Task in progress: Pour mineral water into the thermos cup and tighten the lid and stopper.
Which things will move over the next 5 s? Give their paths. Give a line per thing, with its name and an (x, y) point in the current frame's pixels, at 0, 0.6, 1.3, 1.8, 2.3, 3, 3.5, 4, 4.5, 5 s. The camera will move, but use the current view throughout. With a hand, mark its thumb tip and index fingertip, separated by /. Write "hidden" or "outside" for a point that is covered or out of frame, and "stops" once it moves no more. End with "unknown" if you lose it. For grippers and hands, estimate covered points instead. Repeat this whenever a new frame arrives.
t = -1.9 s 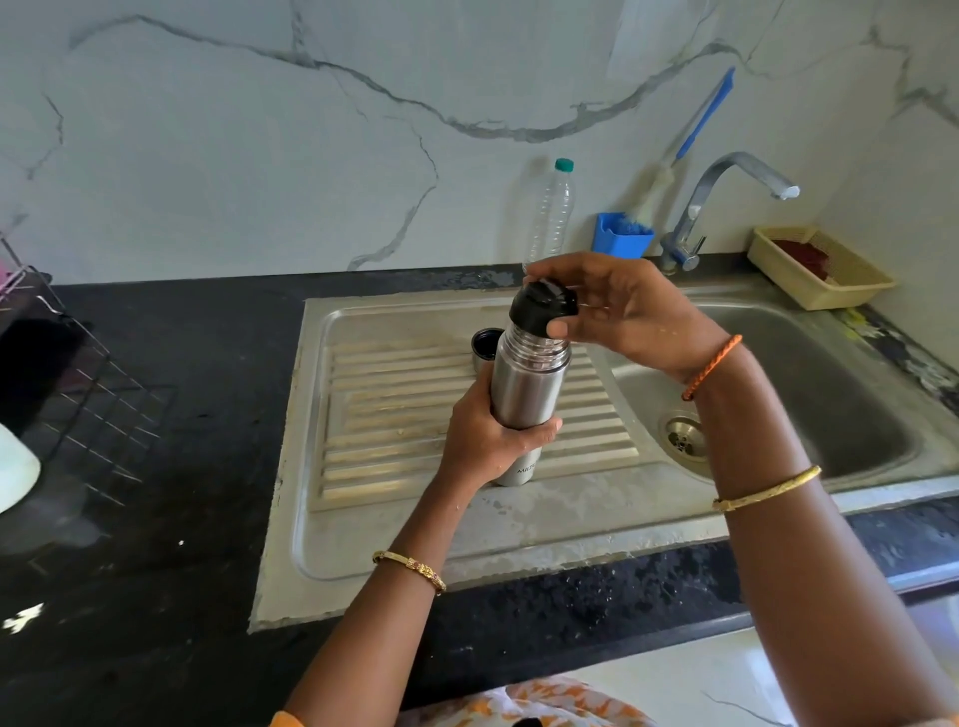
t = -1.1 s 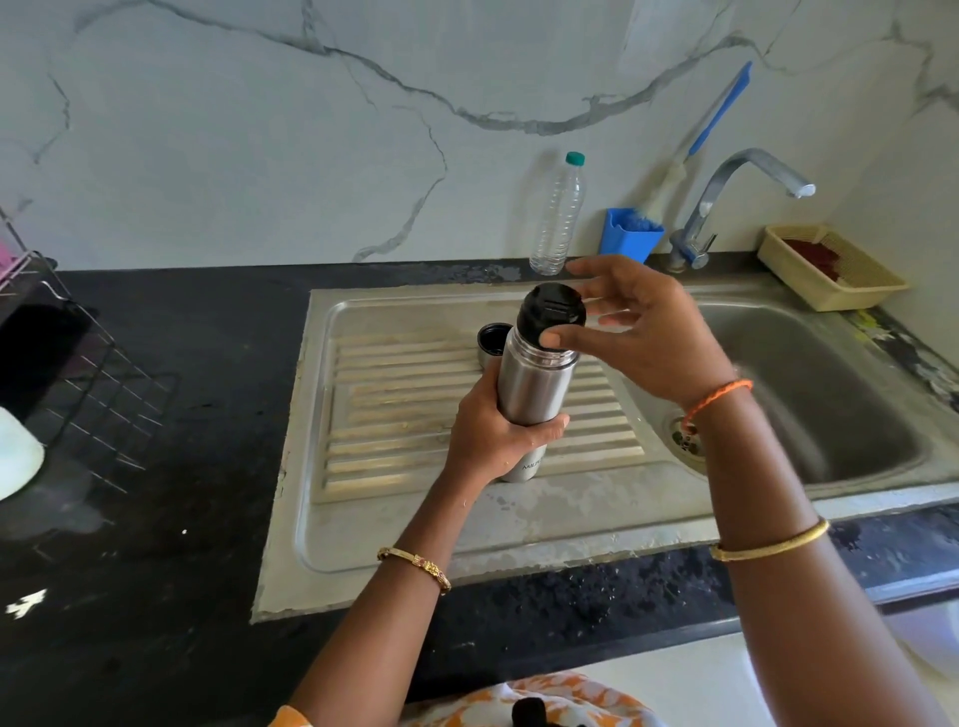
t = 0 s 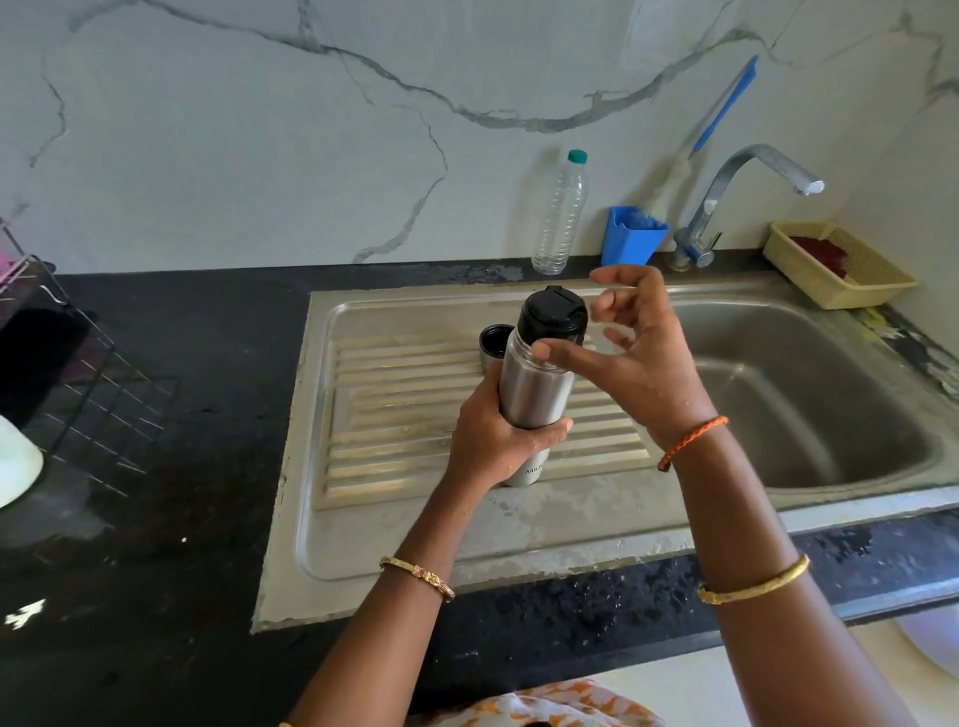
steel thermos cup lid: (494, 345) (494, 345) (494, 345) (494, 345) (494, 345) (494, 345) (494, 345) (591, 324) (627, 265) (555, 308)
left hand: (571, 424)/(534, 368) (572, 425)/(534, 375) (565, 433)/(538, 372) (576, 417)/(533, 370) (571, 390)/(537, 330) (587, 375)/(545, 330) (591, 379)/(542, 334) (587, 381)/(536, 342) (588, 384)/(538, 348) (585, 384)/(540, 350)
right hand: (537, 350)/(588, 277) (516, 355)/(550, 271) (552, 364)/(542, 265) (508, 340)/(534, 271) (519, 349)/(509, 310) (502, 313)/(534, 303) unknown

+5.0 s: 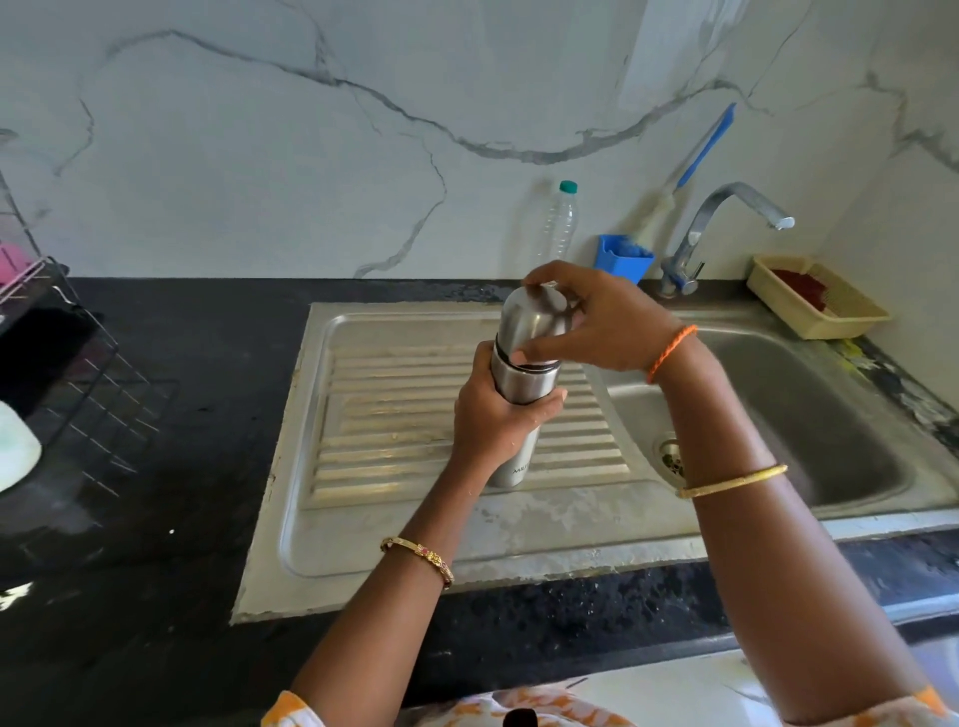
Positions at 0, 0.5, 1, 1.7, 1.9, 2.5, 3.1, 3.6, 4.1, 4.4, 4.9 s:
stainless steel thermos body: (518, 412) (517, 414) (517, 414) (516, 413) (516, 412) (515, 411) (515, 412) (535, 397) (565, 400) (572, 391) (605, 392)
steel thermos cup lid: (533, 319) (532, 323) (535, 322) (533, 313) (533, 314) (526, 315) (526, 316) (556, 281) (626, 240) (629, 245) (657, 267)
left hand: (564, 394)/(522, 361) (567, 391)/(522, 357) (568, 391)/(520, 358) (564, 395)/(518, 357) (566, 390)/(520, 355) (568, 389)/(519, 355) (567, 390)/(520, 357) (587, 366)/(548, 329) (620, 363)/(620, 325) (631, 351)/(607, 319) (652, 359)/(629, 329)
right hand: (514, 348)/(522, 285) (525, 363)/(526, 284) (521, 359)/(536, 285) (514, 352)/(553, 281) (527, 363)/(532, 289) (533, 367)/(519, 300) (531, 359)/(519, 295) (558, 316)/(546, 253) (587, 279)/(545, 220) (581, 279)/(569, 232) (601, 281)/(580, 237)

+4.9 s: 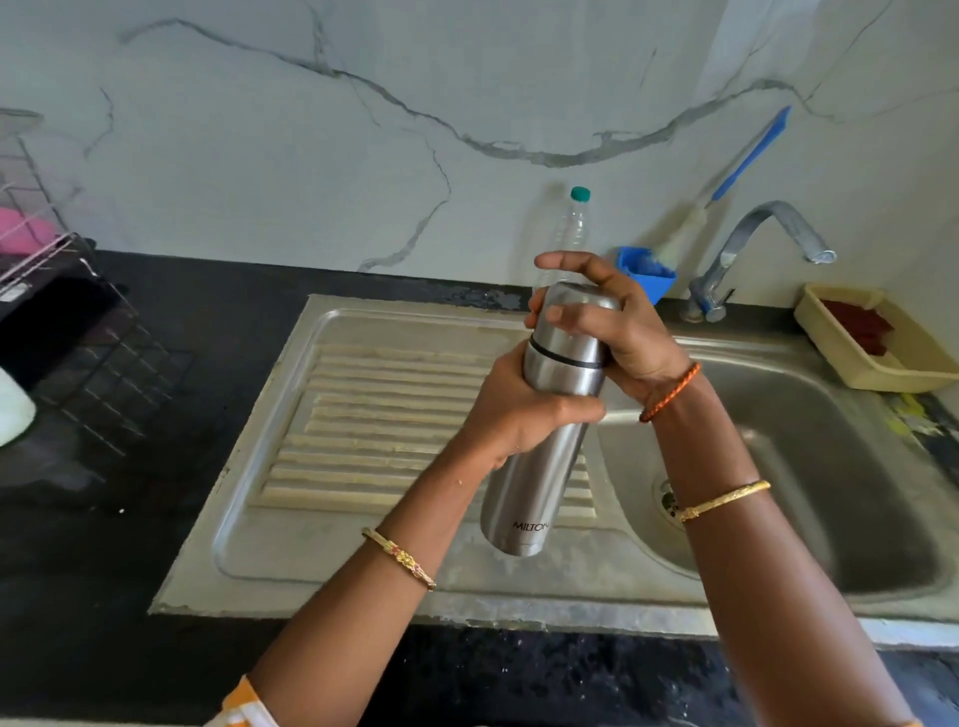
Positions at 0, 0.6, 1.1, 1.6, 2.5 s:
stainless steel thermos body: (544, 441) (496, 375) (477, 334) stops
steel thermos cup lid: (577, 321) (505, 287) (486, 262) stops
left hand: (599, 412)/(585, 372) (533, 352)/(502, 309) (512, 308)/(479, 272) (514, 313)/(478, 276) (480, 357)/(452, 327)
right hand: (543, 320)/(535, 265) (476, 413)/(477, 353) (467, 364)/(466, 319) (472, 369)/(465, 329) (472, 369)/(489, 327)

